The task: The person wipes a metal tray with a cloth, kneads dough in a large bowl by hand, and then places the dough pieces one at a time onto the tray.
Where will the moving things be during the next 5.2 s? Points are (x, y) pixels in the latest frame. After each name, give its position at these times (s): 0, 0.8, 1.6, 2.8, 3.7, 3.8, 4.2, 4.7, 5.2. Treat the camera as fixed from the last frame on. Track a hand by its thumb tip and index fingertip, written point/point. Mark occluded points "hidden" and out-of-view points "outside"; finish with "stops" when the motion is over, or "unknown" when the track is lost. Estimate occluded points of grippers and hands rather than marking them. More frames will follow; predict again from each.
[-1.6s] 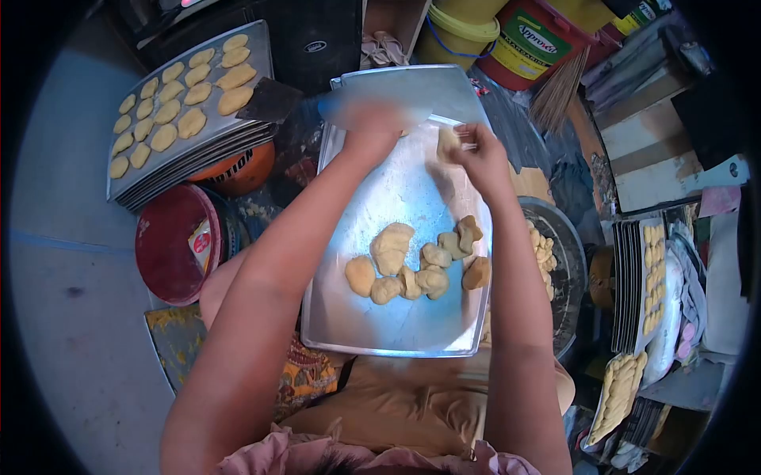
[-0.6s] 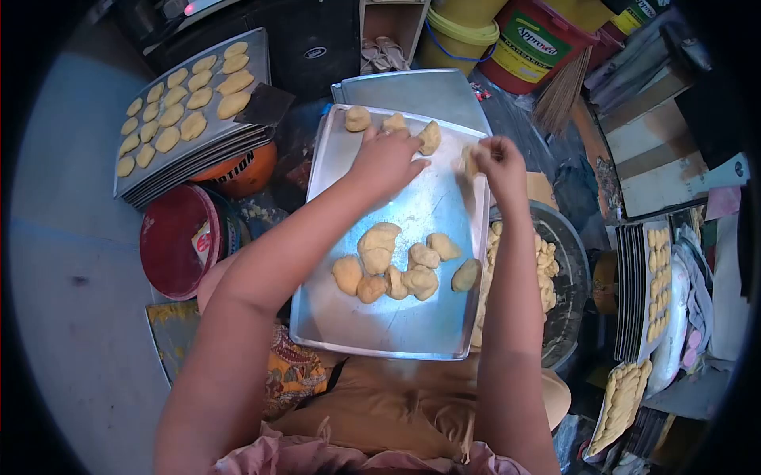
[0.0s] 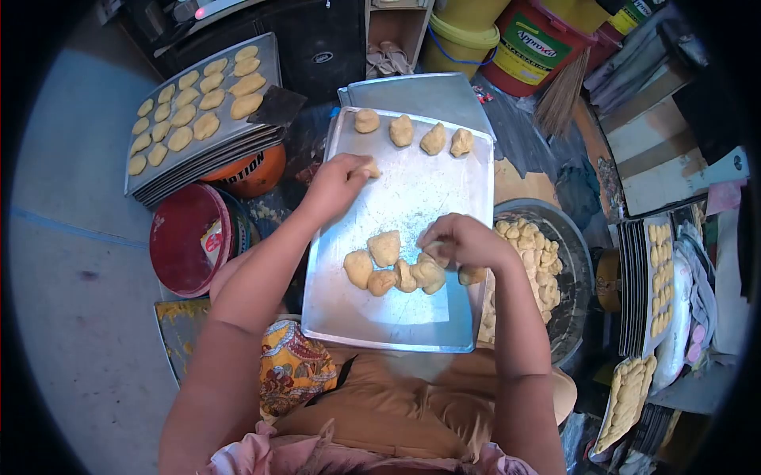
dough piece: (433, 252) (395, 164) stops
dough piece: (446, 251) hidden (431, 175) stops
dough piece: (384, 248) (384, 248) (449, 247) hidden (465, 179) stops
dough piece: (358, 267) (358, 267) (358, 267) (358, 267) (358, 267) (363, 272) (356, 205) stops
dough piece: (405, 277) (405, 277) (405, 277) (405, 277) (405, 277) (406, 277) (391, 201) (392, 210) (398, 213)
dough piece: (382, 283) (382, 283) (382, 283) (382, 283) (382, 283) (382, 283) (382, 283) (382, 283) (424, 226)
left hand: (366, 177)/(367, 161) (371, 159)/(372, 148) (375, 125)/(375, 104) (395, 144)/(397, 130) (382, 251)/(389, 232) (363, 284)/(372, 265) (355, 220)/(349, 199) (353, 191)/(340, 169) (389, 216)/(392, 195)
right hand: (436, 251)/(425, 241) (389, 186)/(397, 172) (450, 266)/(444, 238) (434, 152)/(437, 128) (420, 221)/(426, 181) (408, 299)/(394, 260) (394, 220)/(395, 201) (390, 213)/(399, 189) (417, 233)/(431, 214)

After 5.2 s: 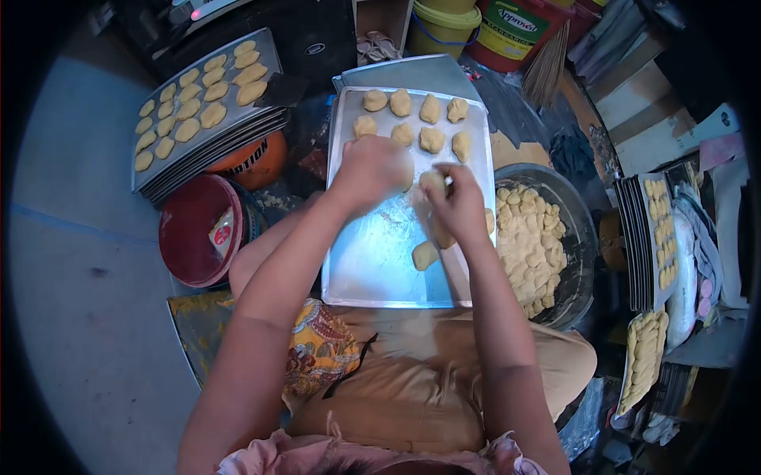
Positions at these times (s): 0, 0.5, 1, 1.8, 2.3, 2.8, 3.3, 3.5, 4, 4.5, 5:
dough piece: (444, 234) (453, 199) (459, 182) stops
dough piece: (424, 255) (424, 255) (396, 234) (374, 218) (367, 219) stops
dough piece: (489, 221) (484, 229) (479, 236) (404, 218) stops
dough piece: hidden hidden hidden hidden hidden hidden hidden hidden (433, 239) (431, 250) (431, 219)
dough piece: hidden hidden hidden hidden hidden hidden hidden hidden hidden (454, 263) (432, 256)
dough piece: hidden hidden hidden hidden hidden hidden hidden hidden (425, 262) (415, 272) (385, 255)
left hand: (399, 174)/(399, 156) (433, 191)/(436, 177) (414, 267)/(421, 253) (373, 218)/(373, 205) (461, 297)/(471, 279) (490, 336)/(497, 323) (477, 346)/(480, 337) (463, 345)/(469, 331) (402, 271)/(394, 245) (410, 286)/(406, 264) (378, 262)/(377, 238)
right hand: (426, 187)/(438, 169) (457, 199)/(462, 181) (476, 246)/(480, 226) (396, 231)/(405, 214) (545, 211)/(556, 204) (462, 290)/(475, 269) (481, 293)/(489, 280) (503, 285)/(510, 274) (428, 278)/(438, 250) (455, 283)/(455, 253) (435, 260)/(444, 240)

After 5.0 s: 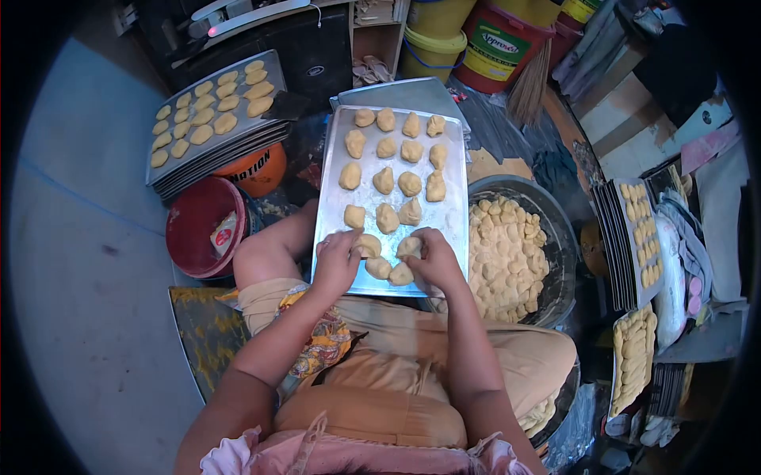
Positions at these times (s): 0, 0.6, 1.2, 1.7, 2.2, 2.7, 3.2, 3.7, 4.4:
dough piece: (409, 248) (435, 223) stops
dough piece: (367, 246) (367, 246) (366, 245) (359, 249) (352, 252) (352, 254) (348, 250) (351, 252) hidden
dough piece: (378, 268) (378, 268) (378, 268) (378, 268) (378, 254) (379, 257) (384, 251) (383, 254) (382, 258)
dough piece: (402, 274) (402, 274) (402, 274) (402, 274) (402, 274) (402, 275) (408, 258) stops
left hand: (361, 251)/(361, 230) (388, 225)/(395, 215) (407, 195)/(409, 177) (383, 235)/(384, 212) (352, 256)/(343, 244) (359, 221)/(352, 199) (390, 274)/(392, 260) (404, 284)/(411, 252) (375, 250)/(381, 233)
right hand: (411, 250)/(419, 234) (437, 226)/(442, 219) (430, 205)/(437, 182) (431, 229)/(439, 204) (373, 269)/(378, 251) (392, 284)/(405, 261) (475, 236)/(484, 230) (465, 305)/(472, 297) (452, 260)/(465, 244)

